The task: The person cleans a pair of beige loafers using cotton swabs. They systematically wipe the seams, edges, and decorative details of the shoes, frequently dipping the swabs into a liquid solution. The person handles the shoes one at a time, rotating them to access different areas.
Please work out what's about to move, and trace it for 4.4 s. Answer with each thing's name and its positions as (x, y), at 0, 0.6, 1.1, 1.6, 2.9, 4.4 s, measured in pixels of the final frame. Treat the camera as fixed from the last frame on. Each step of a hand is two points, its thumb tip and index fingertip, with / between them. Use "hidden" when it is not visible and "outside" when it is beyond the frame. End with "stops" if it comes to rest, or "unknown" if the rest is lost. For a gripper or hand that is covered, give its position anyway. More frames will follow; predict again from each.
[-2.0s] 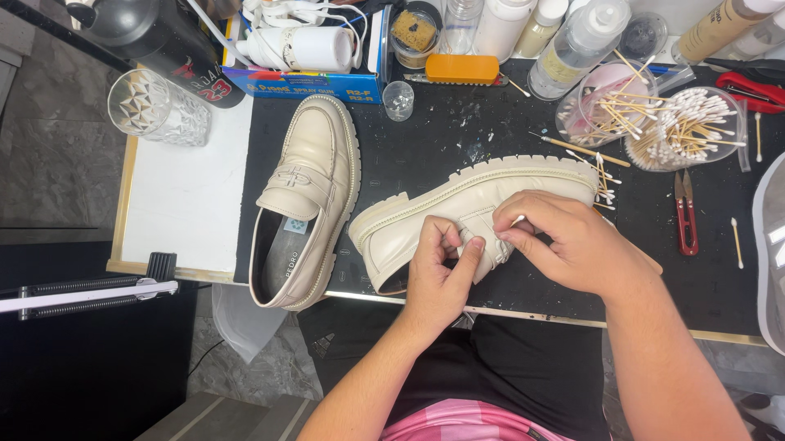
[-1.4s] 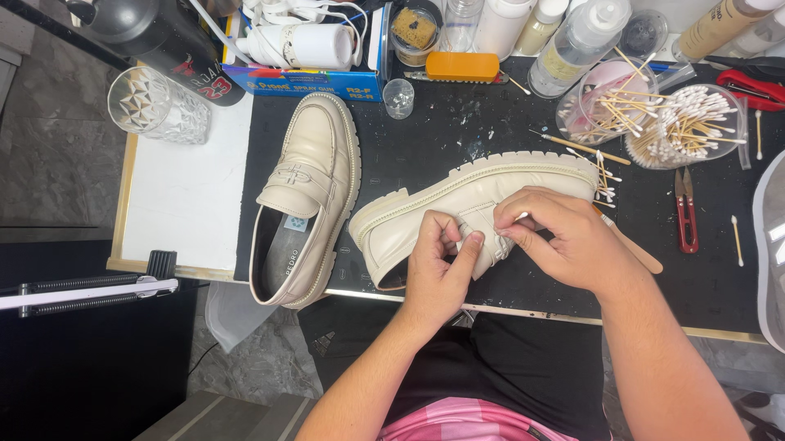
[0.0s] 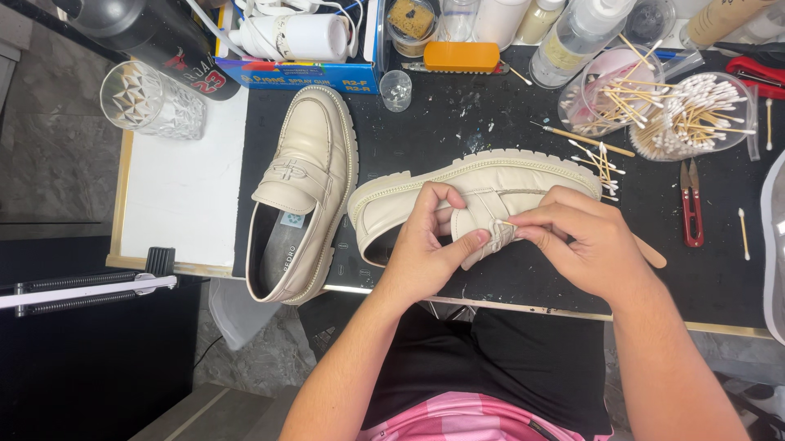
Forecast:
left hand: (485, 235)/(461, 206) (481, 228)/(458, 209) (479, 223)/(459, 211) (480, 219)/(460, 209) (480, 219)/(462, 209) (476, 205)/(464, 198)
right hand: (523, 233)/(515, 218) (521, 235)/(511, 222) (522, 228)/(511, 217) (521, 225)/(509, 212) (509, 221)/(511, 212) (515, 226)/(514, 217)

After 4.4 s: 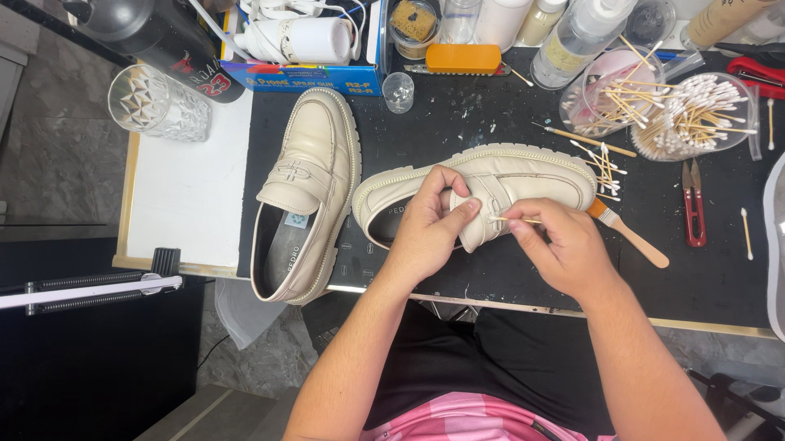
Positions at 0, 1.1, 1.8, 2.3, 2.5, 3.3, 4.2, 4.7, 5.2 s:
beige loafer: (476, 196) (476, 195) (474, 212) (483, 229) (482, 229) (482, 233) (482, 211) (483, 206) (479, 218)
wooden cotton swab: hidden hidden hidden (610, 154) (597, 145) (670, 122) (656, 5) (541, 179) (514, 205)
left hand: (476, 203)/(464, 196) (475, 205)/(465, 198) (478, 241)/(464, 234) (475, 255)/(463, 244) (476, 257)/(467, 245) (456, 246)/(462, 258) (471, 240)/(462, 212) (466, 240)/(482, 212) (471, 263)/(475, 242)
right hand: (515, 224)/(514, 215) (521, 223)/(520, 214) (666, 100)/(688, 72) (611, 168)/(618, 162) (610, 162)/(615, 161) (661, 121)/(666, 118) (658, 11)/(656, 11) (529, 182)/(542, 177) (505, 214)/(498, 202)

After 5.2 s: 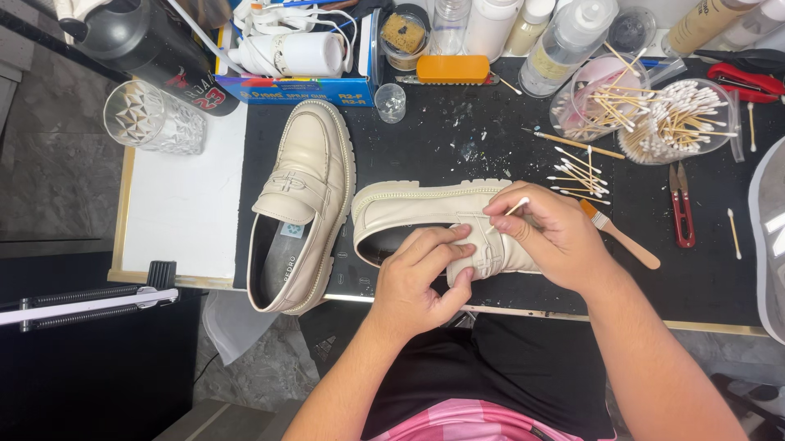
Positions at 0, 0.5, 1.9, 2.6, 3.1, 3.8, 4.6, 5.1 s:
wooden cotton swab: (507, 214) (475, 217) (487, 219) (494, 224) (521, 229) (512, 230) (509, 230) (503, 245)
left hand: (466, 273)/(470, 252) (467, 271)/(471, 248) (466, 270)/(471, 250) (470, 257)/(471, 232) (476, 244)/(478, 198) (477, 246)/(484, 196) stops
right hand: (498, 224)/(491, 212) (479, 226)/(472, 214) (484, 234)/(483, 227) (485, 234)/(488, 229) (506, 231)/(511, 225) (501, 229)/(504, 223) (503, 227)/(500, 220) (501, 242)/(500, 238)

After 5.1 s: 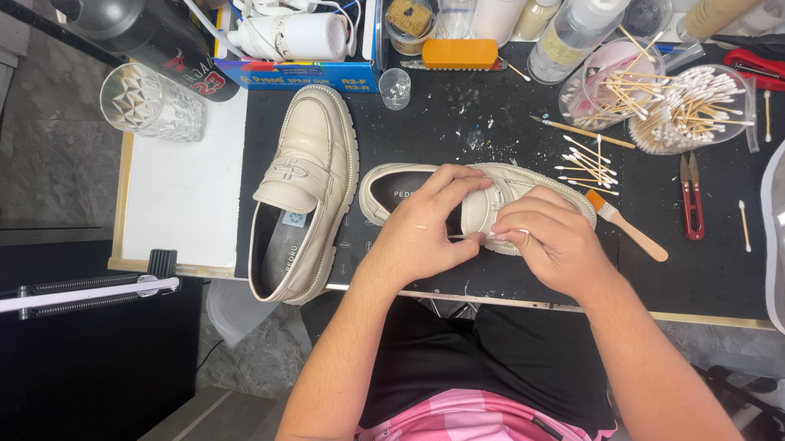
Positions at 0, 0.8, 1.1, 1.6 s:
beige loafer: (477, 207) (476, 213) (473, 228) (468, 234)
wooden cotton swab: (508, 234) (590, 205) (579, 213) (556, 223)
left hand: (480, 242)/(493, 181) (456, 237)/(451, 230) (446, 229)/(438, 224) (442, 241)/(430, 234)
right hand: (505, 232)/(504, 227) (580, 204)/(585, 197) (574, 215)/(570, 209) (549, 227)/(546, 218)

